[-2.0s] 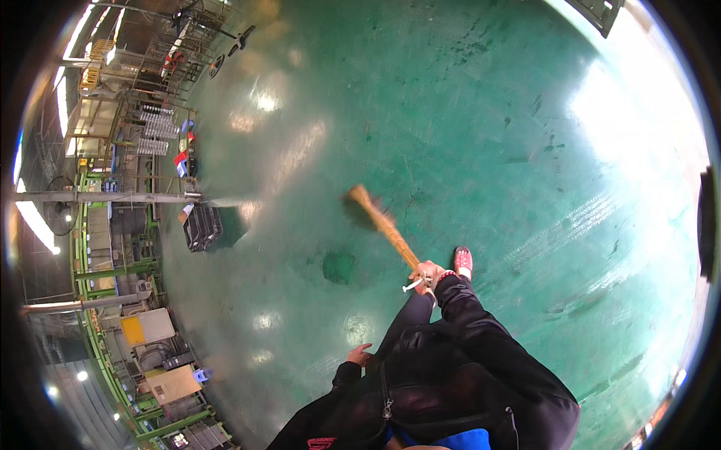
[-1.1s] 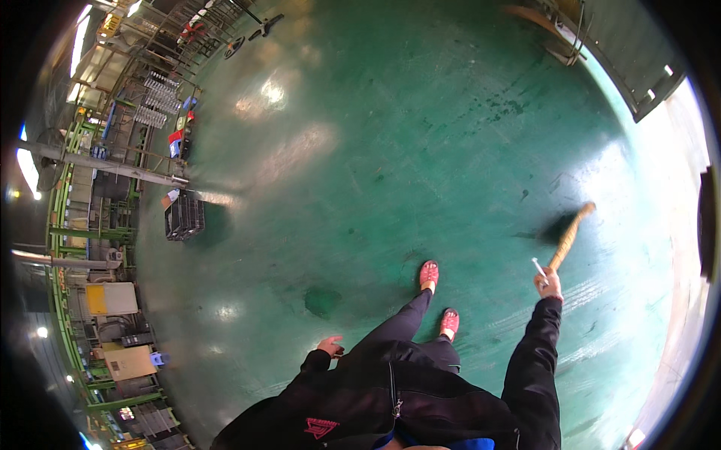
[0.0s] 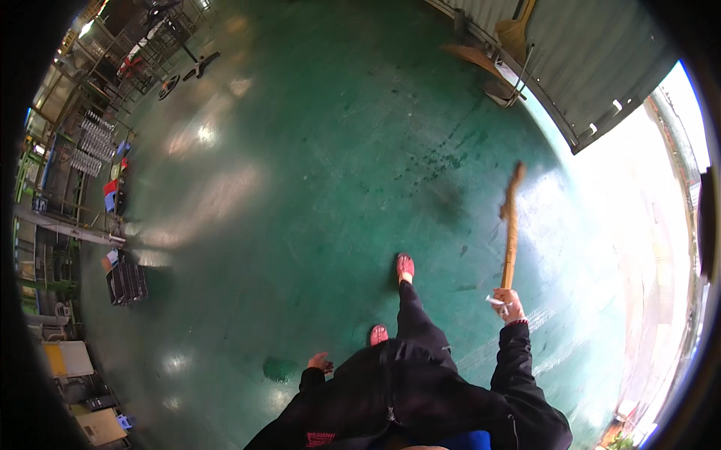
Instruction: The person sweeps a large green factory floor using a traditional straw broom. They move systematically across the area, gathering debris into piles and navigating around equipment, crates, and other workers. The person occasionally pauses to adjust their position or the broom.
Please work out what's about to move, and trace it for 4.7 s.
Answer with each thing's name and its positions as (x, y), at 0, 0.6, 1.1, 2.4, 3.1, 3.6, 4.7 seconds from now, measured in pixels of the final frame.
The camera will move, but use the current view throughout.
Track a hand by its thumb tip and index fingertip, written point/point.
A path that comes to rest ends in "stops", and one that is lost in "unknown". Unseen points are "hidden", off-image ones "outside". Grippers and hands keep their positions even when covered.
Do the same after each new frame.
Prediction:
straw broom with wrapped handle and white tie: (511, 234) (426, 179) (430, 132) (342, 97) (524, 106) (454, 71) (495, 45)
left hand: (327, 362)/(326, 353) (341, 336)/(338, 328) (345, 255)/(344, 252) (313, 236)/(318, 234) (345, 138)/(343, 143) (367, 108)/(364, 109) (369, 58)/(366, 60)
right hand: (498, 288)/(501, 291) (423, 236)/(431, 236) (466, 203)/(470, 205) (378, 126)/(382, 127) (517, 118)/(518, 119) (441, 94)/(448, 96) (491, 57)/(492, 61)

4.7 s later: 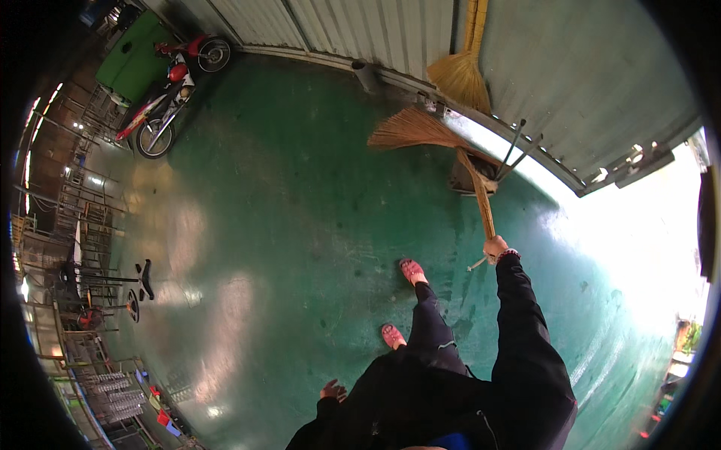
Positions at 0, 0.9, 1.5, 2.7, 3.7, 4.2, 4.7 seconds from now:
straw broom with wrapped handle and white tie: (481, 197) (427, 177) (330, 255) (250, 241) (319, 116) (243, 230) (235, 217)
left hand: (341, 384)/(337, 374) (354, 343)/(351, 337) (371, 371)/(365, 365) (312, 344)/(313, 341) (307, 326)/(309, 327) (295, 301)/(295, 302) (285, 200)/(290, 204)
right hand: (488, 245)/(489, 246) (473, 239)/(477, 237) (377, 292)/(381, 290) (287, 253)/(290, 251) (327, 150)/(328, 148) (275, 238)/(277, 237) (263, 218)/(267, 218)

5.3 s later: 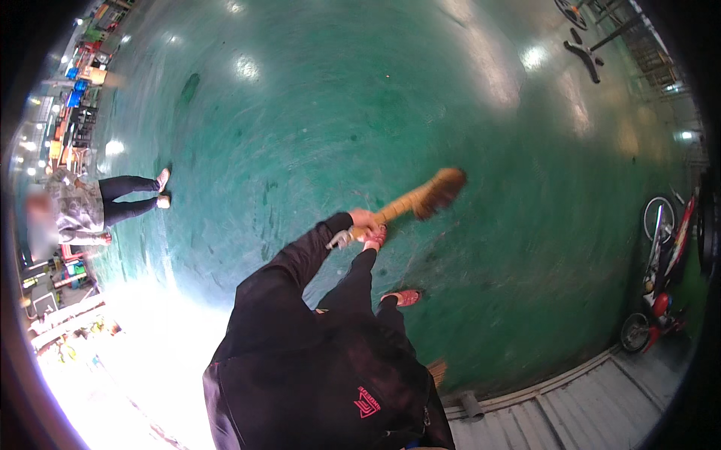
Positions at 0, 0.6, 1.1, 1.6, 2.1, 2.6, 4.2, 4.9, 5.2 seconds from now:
straw broom with wrapped handle and white tie: (406, 204) (414, 184) (484, 230) (424, 67) (494, 120) (358, 69) outside (428, 12) outside
left hand: (377, 232)/(376, 226) (387, 242)/(390, 211) (468, 241)/(460, 240) (437, 105)/(431, 102) (481, 141)/(482, 146) (340, 90)/(341, 97) outside (418, 20)/(420, 24) (326, 8)/(326, 9)
right hand: (427, 374)/(430, 371) (439, 358)/(441, 354) (467, 340)/(469, 336) (523, 298)/(524, 292) (528, 218)/(527, 213) (502, 172)/(500, 167) (512, 65)/(510, 64) outside (468, 15)/(466, 17)

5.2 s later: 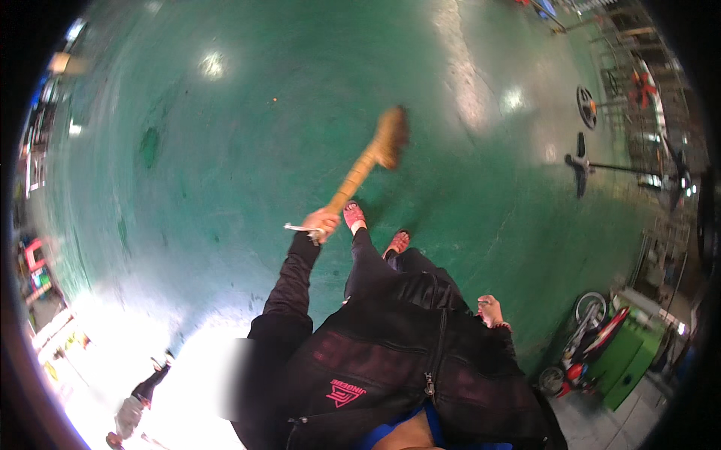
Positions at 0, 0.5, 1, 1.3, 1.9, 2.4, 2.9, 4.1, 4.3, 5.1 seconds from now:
straw broom with wrapped handle and white tie: (363, 166) (354, 108) (495, 156) (439, 90) (447, 24) (497, 60) outside outside outside outside
left hand: (335, 216)/(335, 212) (351, 189)/(344, 171) (481, 171)/(475, 171) (424, 127)/(420, 125) (438, 71)/(429, 59) (489, 71)/(489, 72) outside/(361, 2) outside outside outside
right hand: (481, 304)/(479, 299) (486, 308)/(485, 304) (518, 218)/(516, 214) (529, 225)/(526, 222) (500, 165)/(498, 163) (511, 144)/(509, 142) (510, 118)/(507, 116) (516, 38)/(513, 39) (526, 52)/(523, 53) outside

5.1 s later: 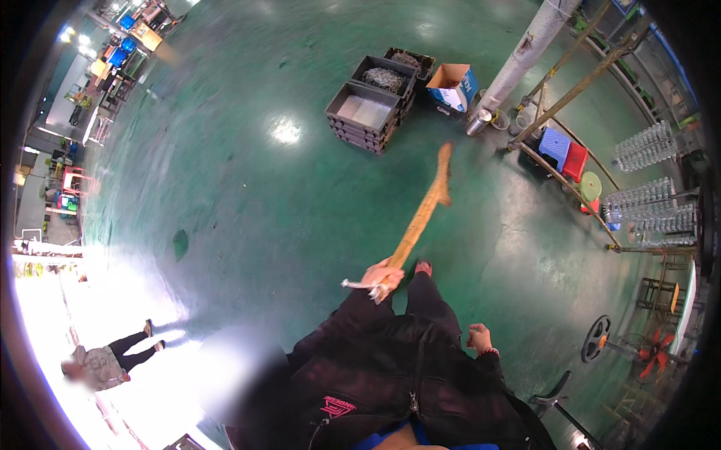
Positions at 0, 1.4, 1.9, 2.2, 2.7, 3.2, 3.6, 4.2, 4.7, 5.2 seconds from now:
straw broom with wrapped handle and white tie: (421, 217) (280, 269) (350, 385) (302, 304) (257, 178) (267, 310) (281, 348) (205, 240) (260, 366) (238, 334)
left hand: (400, 271)/(400, 260) (339, 332)/(317, 325) (368, 376)/(372, 371) (348, 299)/(352, 300) (289, 185)/(289, 191) (313, 301)/(317, 302) (296, 328)/(300, 325) (223, 248)/(226, 249) (283, 349)/(286, 341) (254, 311)/(256, 318)
right hand: (471, 332)/(470, 327) (443, 226)/(442, 226) (362, 174)/(358, 174) (377, 150)/(374, 151) (374, 126)/(371, 127) (343, 134)/(341, 136) (304, 147)/(303, 149) (273, 175)/(273, 176) (235, 175)/(235, 177) (247, 115)/(246, 118)

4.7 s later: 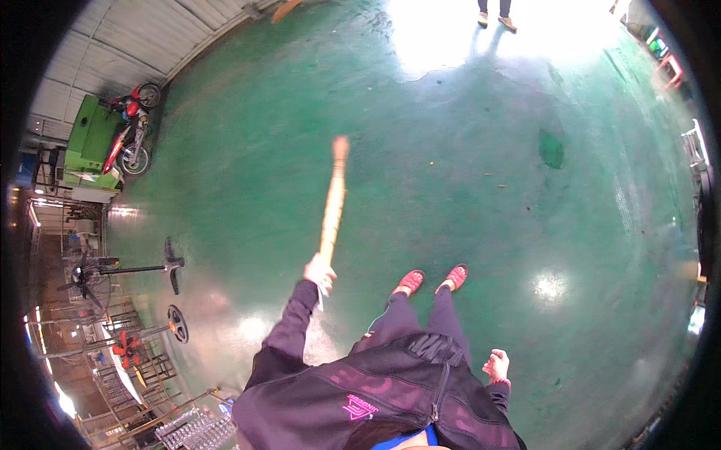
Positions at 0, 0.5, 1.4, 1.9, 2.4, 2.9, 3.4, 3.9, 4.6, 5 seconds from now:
straw broom with wrapped handle and white tie: (333, 205) (400, 175) (515, 210) (350, 122) (481, 124) (590, 202) (536, 136) (598, 262) (541, 109) (537, 99)
left hand: (323, 257)/(329, 265) (401, 222)/(395, 215) (475, 251)/(473, 250) (355, 151)/(356, 154) (472, 173)/(465, 161) (565, 205)/(565, 207) (525, 165)/(522, 163) (583, 267)/(581, 264) (536, 142)/(533, 143) (535, 125)/(534, 130)
right hand: (493, 357)/(493, 351) (504, 409)/(505, 405) (523, 345)/(524, 340) (544, 300)/(544, 294) (535, 308)/(532, 307) (558, 301)/(557, 298) (537, 330)/(538, 326) (527, 337)/(527, 334) (572, 310)/(572, 307) (598, 271)/(597, 268)

